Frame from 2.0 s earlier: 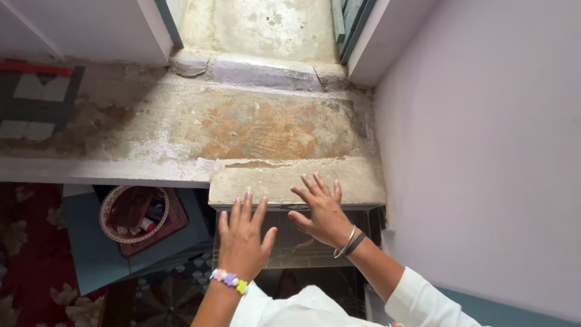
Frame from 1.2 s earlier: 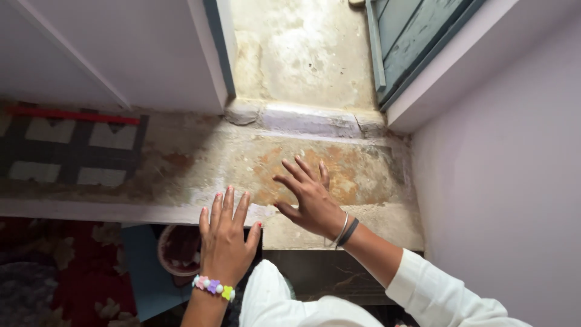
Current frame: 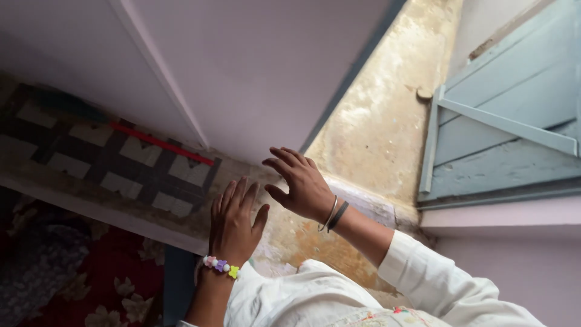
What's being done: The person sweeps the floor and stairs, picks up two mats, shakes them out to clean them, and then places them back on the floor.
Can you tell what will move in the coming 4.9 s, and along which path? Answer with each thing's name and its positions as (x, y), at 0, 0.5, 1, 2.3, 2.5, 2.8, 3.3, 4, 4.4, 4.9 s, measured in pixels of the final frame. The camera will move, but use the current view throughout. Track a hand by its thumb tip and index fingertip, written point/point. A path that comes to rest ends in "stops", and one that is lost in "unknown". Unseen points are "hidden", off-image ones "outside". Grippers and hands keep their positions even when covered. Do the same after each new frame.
grass broom with red handle: (120, 128) (120, 128) (120, 128) (258, 185) (261, 184) (251, 176) (204, 203) (253, 184) (214, 199) (218, 167)
left hand: (267, 207)/(255, 183) (274, 206)/(266, 184) (281, 222)/(278, 200) (305, 232)/(308, 220) (307, 235)/(311, 221) (289, 232)/(291, 209) (238, 228)/(237, 205) (222, 218)/(218, 200) (214, 211)/(207, 194) (216, 181)/(216, 167)
right hand: (268, 189)/(265, 162) (284, 196)/(282, 175) (291, 223)/(292, 202) (340, 271)/(340, 244) (349, 254)/(349, 238) (342, 259)/(342, 246) (282, 269)/(286, 257) (284, 247)/(285, 244) (261, 252)/(263, 253) (242, 225)/(245, 228)

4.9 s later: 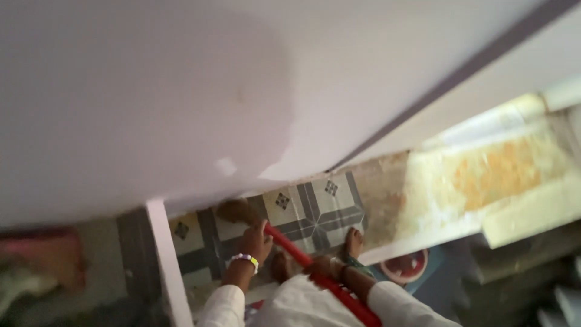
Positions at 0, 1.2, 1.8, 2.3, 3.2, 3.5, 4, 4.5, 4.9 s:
grass broom with red handle: (273, 233) (340, 157) (346, 166) (351, 144) (414, 122) (435, 130) (439, 106) (446, 103) (429, 103)
left hand: (270, 239)/(264, 223) (259, 163)/(258, 149) (299, 138)/(301, 126) (333, 125)/(333, 116) (403, 109)/(400, 103) (418, 108)/(415, 102) (416, 97)/(411, 92) (428, 99)/(427, 90) (424, 115)/(421, 108)
right hand: (302, 272)/(303, 270) (329, 207)/(338, 198) (343, 213)/(346, 206) (362, 216)/(361, 217) (435, 169)/(429, 167) (435, 161)/(434, 162) (463, 145)/(453, 145) (452, 137)/(451, 137) (433, 125)/(433, 126)

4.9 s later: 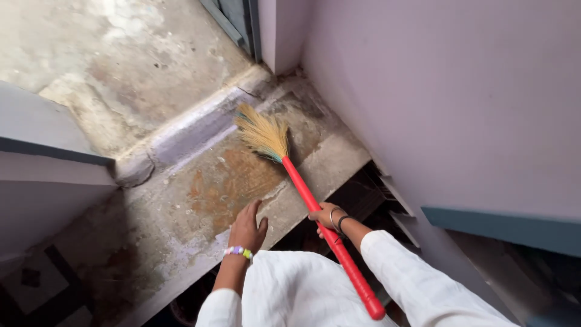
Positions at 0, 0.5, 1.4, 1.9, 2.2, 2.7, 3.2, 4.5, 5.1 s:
grass broom with red handle: (290, 169) (234, 205) (299, 133) (273, 216) (296, 162) (268, 155) (264, 116) (309, 147) (367, 188)
left hand: (266, 219)/(258, 201) (211, 224)/(199, 216) (237, 201)/(228, 195) (247, 197)/(234, 191) (252, 195)/(243, 190) (254, 202)/(247, 196) (265, 176)/(258, 167) (254, 183)/(253, 177) (309, 167)/(304, 162)
right hand: (310, 216)/(315, 214) (292, 261)/(299, 250) (332, 193)/(335, 185) (324, 244)/(323, 233) (320, 208)/(323, 206) (285, 194)/(288, 194) (270, 157)/(272, 160) (313, 162)/(309, 171) (400, 241)/(387, 240)

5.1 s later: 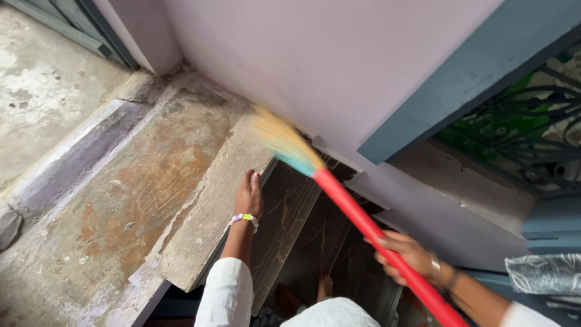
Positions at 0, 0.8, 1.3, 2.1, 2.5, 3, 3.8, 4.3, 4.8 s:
grass broom with red handle: (329, 183) (308, 75) (265, 128) (282, 143) (308, 144) (287, 200) (253, 171) (198, 227) (198, 227)
left hand: (257, 175)/(252, 170) (241, 188)/(225, 180) (241, 208)/(229, 202) (231, 204)/(224, 201) (239, 202)/(232, 198) (223, 212)/(216, 207) (198, 243)/(188, 240) (203, 241)/(189, 234) (206, 234)/(192, 230)
right hand: (380, 239)/(367, 241) (366, 169)/(371, 143) (298, 154)/(300, 143) (332, 165)/(324, 147) (352, 189)/(353, 167) (354, 225)/(340, 201) (293, 212)/(293, 193) (243, 248)/(243, 228) (252, 261)/(248, 236)

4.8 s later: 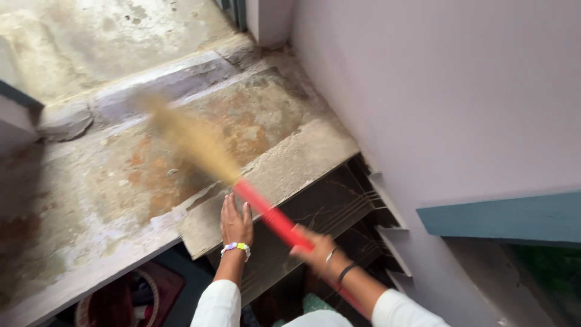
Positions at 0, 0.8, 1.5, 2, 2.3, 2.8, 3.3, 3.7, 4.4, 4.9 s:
grass broom with red handle: (249, 193) (314, 116) (414, 194) (421, 246) (427, 249) outside (496, 292) (423, 265) (403, 210) (404, 217)
left hand: (248, 204)/(233, 194) (296, 212)/(284, 200) (340, 201)/(325, 186) (352, 192)/(342, 179) (409, 215)/(401, 199) (449, 213)/(438, 197) (433, 206)/(422, 191) (403, 192)/(389, 179) (311, 195)/(296, 187) (335, 218)/(321, 204)
right hand: (291, 251)/(294, 224) (327, 171)/(327, 164) (450, 293)/(449, 263) (431, 300)/(430, 285) outside/(450, 320) outside outside outside (413, 265)/(417, 253) (419, 272)/(421, 252)

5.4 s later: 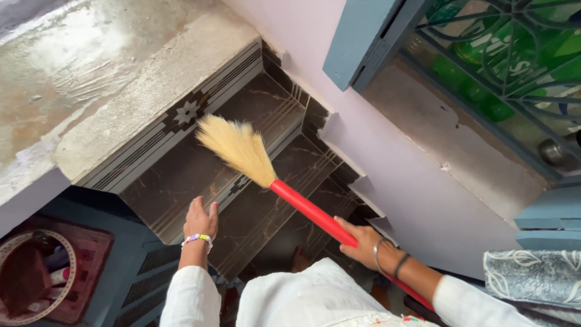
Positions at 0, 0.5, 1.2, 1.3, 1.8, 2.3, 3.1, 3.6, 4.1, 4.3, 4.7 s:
grass broom with red handle: (284, 191) (240, 230) (249, 205) (245, 201) (335, 194) (325, 129) (334, 162) (189, 217) (260, 145) (200, 223) (287, 131)
left hand: (213, 203)/(198, 198) (188, 232)/(175, 232) (224, 216)/(215, 208) (226, 219)/(218, 210) (237, 204)/(230, 195) (246, 202)/(240, 196) (230, 199)/(226, 196) (167, 188)/(156, 200) (163, 182)/(158, 187) (156, 194)/(163, 201) (173, 198)/(180, 198)
right hand: (339, 248)/(333, 212) (292, 264)/(288, 243) (270, 250)/(273, 248) (259, 241)/(264, 242) (343, 230)/(350, 236) (339, 181)/(353, 166) (352, 206)/(361, 199) (238, 251)/(239, 245) (289, 190)/(292, 192) (238, 266)/(239, 246) (291, 168)/(294, 162)

